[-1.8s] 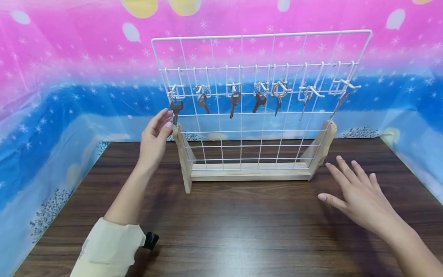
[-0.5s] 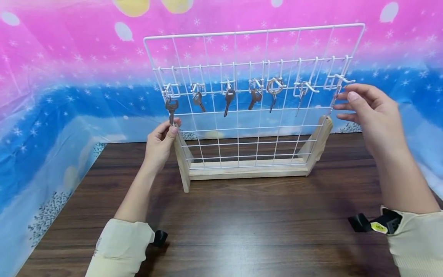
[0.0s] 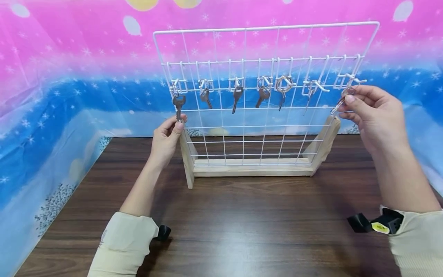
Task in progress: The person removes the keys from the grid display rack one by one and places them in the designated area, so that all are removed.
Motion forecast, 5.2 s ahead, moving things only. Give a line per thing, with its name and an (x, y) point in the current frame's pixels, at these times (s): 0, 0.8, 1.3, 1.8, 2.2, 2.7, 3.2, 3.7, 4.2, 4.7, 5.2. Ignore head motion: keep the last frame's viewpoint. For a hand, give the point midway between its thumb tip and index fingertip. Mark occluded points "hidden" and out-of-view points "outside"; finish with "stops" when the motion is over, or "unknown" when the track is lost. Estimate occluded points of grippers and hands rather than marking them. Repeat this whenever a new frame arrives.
silver key with rounded head: (342, 101) (367, 94) (394, 111) (422, 157) (384, 184) (353, 202) stops
right hand: (336, 95) (358, 88) (385, 103) (408, 146) (373, 174) (343, 191) (338, 192) (337, 192) (340, 194) (339, 193) (319, 155)

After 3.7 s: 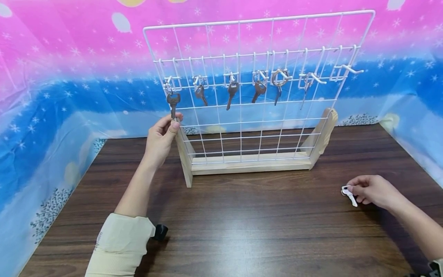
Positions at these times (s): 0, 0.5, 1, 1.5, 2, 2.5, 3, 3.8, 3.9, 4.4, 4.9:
silver square-headed key with small ring: (305, 92) (305, 92) (305, 92) (305, 92) (305, 92) (306, 95) (308, 99) (321, 100) (324, 99) (331, 128) (331, 163)
right hand: (336, 185) (338, 187) (338, 186) (316, 149) (302, 105) (302, 97) (300, 101) (313, 103) (316, 104) (323, 129) (323, 164)

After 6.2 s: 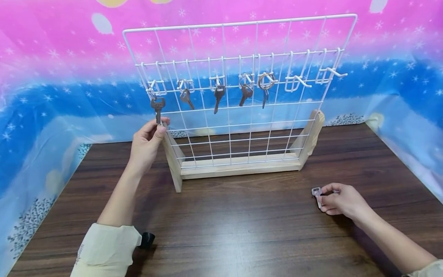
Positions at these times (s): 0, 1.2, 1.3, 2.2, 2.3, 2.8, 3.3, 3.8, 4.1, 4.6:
silver key with large ring: (265, 94) (265, 94) (265, 94) (265, 94) (265, 94) (266, 91) (267, 101) (281, 104) (284, 109) (288, 147)
right hand: (308, 193) (315, 171) (314, 167) (270, 113) (267, 109) (260, 98) (266, 101) (278, 99) (283, 104) (286, 141)

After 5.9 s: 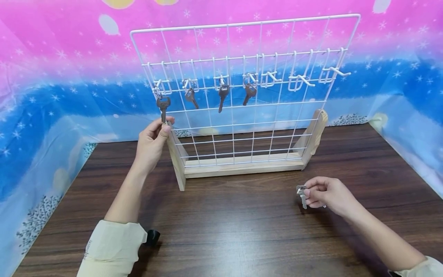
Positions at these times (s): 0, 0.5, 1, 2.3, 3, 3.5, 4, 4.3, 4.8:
right hand: (296, 188) (292, 191) (292, 190) (289, 171) (265, 140) (257, 109) (246, 101) (244, 98) (250, 100)

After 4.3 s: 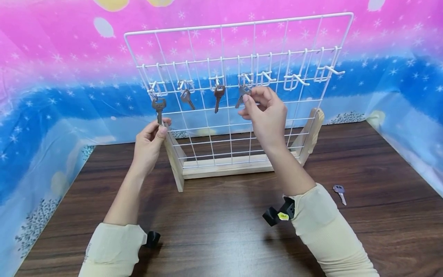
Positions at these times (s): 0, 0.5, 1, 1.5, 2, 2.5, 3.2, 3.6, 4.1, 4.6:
silver square-headed key with thin ring: (243, 95) (247, 98) (255, 97) (264, 119) (271, 138) (274, 153) (272, 168) (271, 178) (271, 186) (270, 192)
right hand: (240, 98) (245, 100) (253, 98) (262, 117) (268, 135) (271, 148) (269, 163) (267, 172) (266, 180) (265, 187)

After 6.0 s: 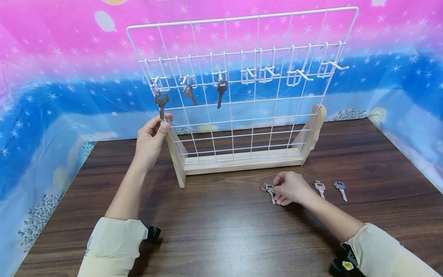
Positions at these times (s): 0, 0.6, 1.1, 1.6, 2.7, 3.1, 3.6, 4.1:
dark metal key: (221, 92) (221, 92) (221, 92) (221, 92) (219, 95) (217, 96) (219, 104) (236, 159)
right hand: (267, 186) (266, 172) (253, 151) (237, 122) (217, 96) (214, 98) (217, 108) (232, 156)

